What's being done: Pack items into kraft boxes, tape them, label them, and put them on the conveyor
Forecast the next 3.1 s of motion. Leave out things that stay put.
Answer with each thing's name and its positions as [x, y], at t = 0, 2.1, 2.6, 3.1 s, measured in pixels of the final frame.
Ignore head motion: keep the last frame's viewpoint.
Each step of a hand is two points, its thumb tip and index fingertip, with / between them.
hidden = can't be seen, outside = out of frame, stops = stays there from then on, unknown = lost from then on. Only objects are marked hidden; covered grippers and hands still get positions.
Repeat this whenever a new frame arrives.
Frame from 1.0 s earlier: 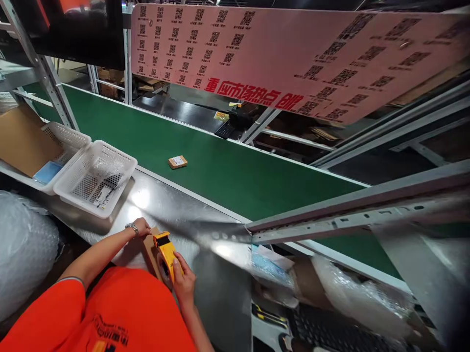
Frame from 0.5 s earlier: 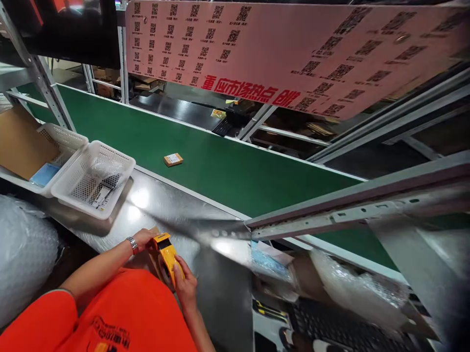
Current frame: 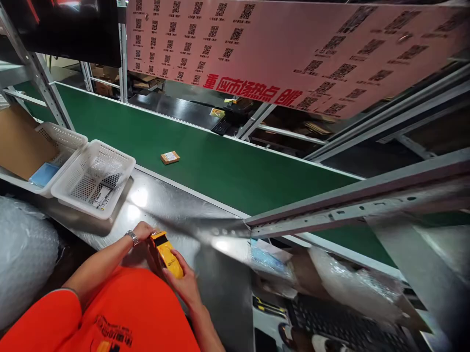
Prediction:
yellow tape dispenser: [167, 255] [221, 278] stops
long narrow kraft box: [155, 254] hidden [176, 230] [176, 230]

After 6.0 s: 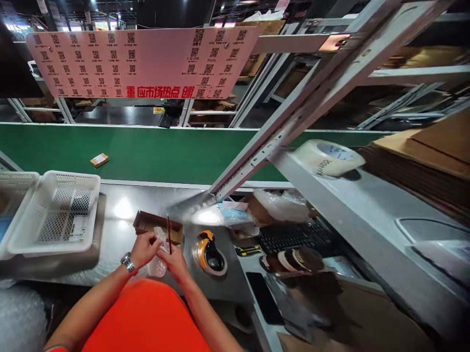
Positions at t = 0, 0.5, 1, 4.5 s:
long narrow kraft box: [158, 228] [158, 228] [158, 228] [152, 246]
small bubble wrap pouch: [157, 254] [167, 250] [161, 256] [151, 243]
left hand: [161, 241]/[158, 247] [154, 240]/[151, 247] [160, 239]/[157, 248] [145, 249]/[136, 242]

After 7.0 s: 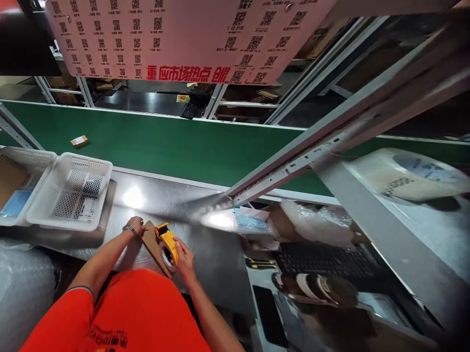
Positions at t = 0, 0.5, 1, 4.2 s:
right hand: [176, 242]/[171, 239] [173, 251]/[167, 248] [162, 259]/[162, 244] [162, 249]/[159, 236]

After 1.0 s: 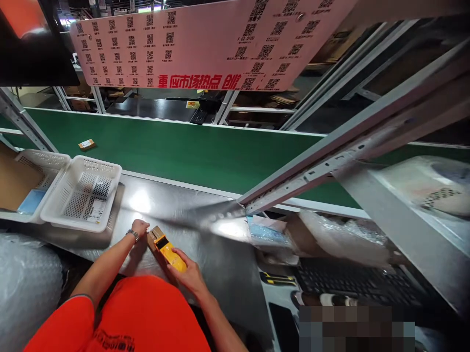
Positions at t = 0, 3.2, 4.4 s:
yellow tape dispenser: [169, 254] [167, 248] [208, 275]
long narrow kraft box: [158, 250] [160, 248] [170, 249]
left hand: [152, 222]/[148, 227] [144, 248]/[153, 223] [157, 254]/[165, 233]
right hand: [169, 265]/[169, 250] [168, 255]/[166, 241] [200, 266]/[200, 267]

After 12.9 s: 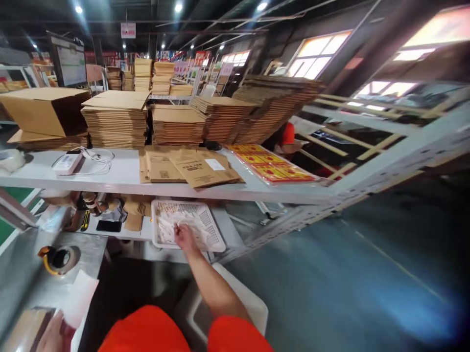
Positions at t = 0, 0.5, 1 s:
white shipping label: hidden [87, 315] outside
right hand: [173, 217]/[171, 221] [98, 281]/[103, 278] outside

